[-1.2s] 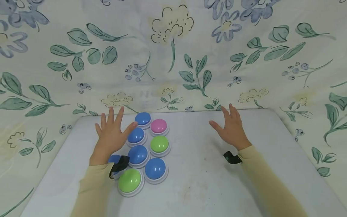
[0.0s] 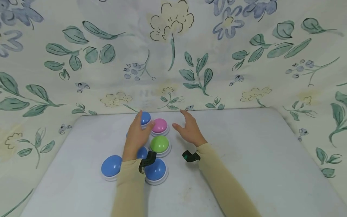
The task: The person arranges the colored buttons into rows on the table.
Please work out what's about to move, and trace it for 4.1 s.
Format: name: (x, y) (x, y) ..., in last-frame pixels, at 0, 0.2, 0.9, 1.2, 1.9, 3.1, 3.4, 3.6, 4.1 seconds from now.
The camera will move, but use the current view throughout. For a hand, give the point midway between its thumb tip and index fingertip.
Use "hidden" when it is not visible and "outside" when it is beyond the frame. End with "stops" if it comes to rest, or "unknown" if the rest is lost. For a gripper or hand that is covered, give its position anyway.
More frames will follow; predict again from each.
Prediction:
pink button: (159, 127) (159, 127) (159, 127) (160, 126) (159, 126) (169, 117) (175, 118) (180, 118) (194, 121)
left hand: (139, 116) (142, 118) (147, 124) (148, 125) (146, 127) (157, 119) (162, 119) (167, 120) (180, 122)
right hand: (168, 117) (165, 117) (157, 123) (157, 125) (157, 125) (166, 116) (172, 118) (176, 118) (189, 121)

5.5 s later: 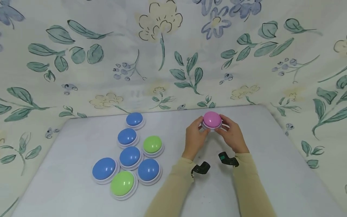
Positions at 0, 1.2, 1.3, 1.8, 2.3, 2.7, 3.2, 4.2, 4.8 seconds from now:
pink button: (212, 121) (219, 125) stops
left hand: (197, 122) (204, 128) (204, 128) (204, 129) (200, 126) (193, 121) (177, 120) (140, 128) (138, 136)
right hand: (208, 121) (215, 125) (215, 125) (215, 125) (217, 123) (215, 120) (203, 119) (173, 124) (157, 134)

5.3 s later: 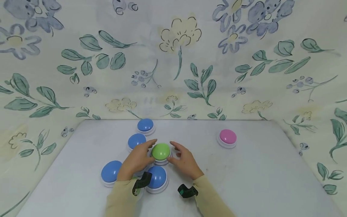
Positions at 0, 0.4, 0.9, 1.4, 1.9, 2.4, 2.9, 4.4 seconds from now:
green button: (161, 153) (161, 153) (161, 153) (164, 148) (171, 143) (175, 139) (181, 136) (202, 132)
left hand: (147, 149) (150, 150) (149, 151) (152, 148) (158, 143) (162, 139) (168, 136) (189, 132)
right hand: (160, 149) (159, 151) (160, 152) (162, 148) (167, 143) (171, 139) (177, 137) (197, 133)

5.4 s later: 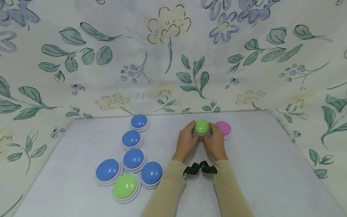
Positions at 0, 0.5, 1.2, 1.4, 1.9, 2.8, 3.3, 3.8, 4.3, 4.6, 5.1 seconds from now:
left hand: (189, 128) (189, 129) (189, 129) (190, 129) (189, 129) (169, 124) (145, 131) (122, 141) (123, 160) (132, 169) (141, 176)
right hand: (197, 129) (196, 130) (195, 131) (195, 131) (196, 131) (184, 128) (166, 134) (150, 143) (147, 155) (144, 162) (144, 170)

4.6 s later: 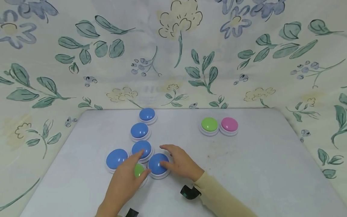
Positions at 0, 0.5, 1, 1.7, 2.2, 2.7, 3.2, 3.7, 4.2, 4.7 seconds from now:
blue button: (159, 165) (159, 165) (159, 165) (160, 163) (161, 157) (163, 150) (167, 143) (172, 134) (177, 129) (182, 127)
left hand: (140, 159) (148, 166) (148, 166) (149, 164) (149, 157) (149, 150) (154, 143) (159, 134) (163, 129) (169, 127)
right hand: (152, 153) (151, 161) (154, 162) (156, 160) (158, 154) (159, 148) (163, 141) (167, 133) (172, 129) (176, 127)

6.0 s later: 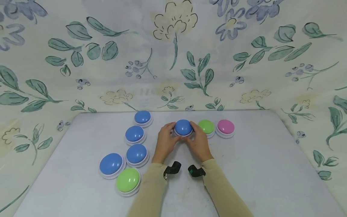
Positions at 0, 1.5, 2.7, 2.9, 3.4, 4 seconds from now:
left hand: (170, 129) (171, 128) (172, 129) (171, 128) (163, 123) (146, 122)
right hand: (178, 129) (178, 130) (180, 129) (181, 128) (173, 128) (159, 129)

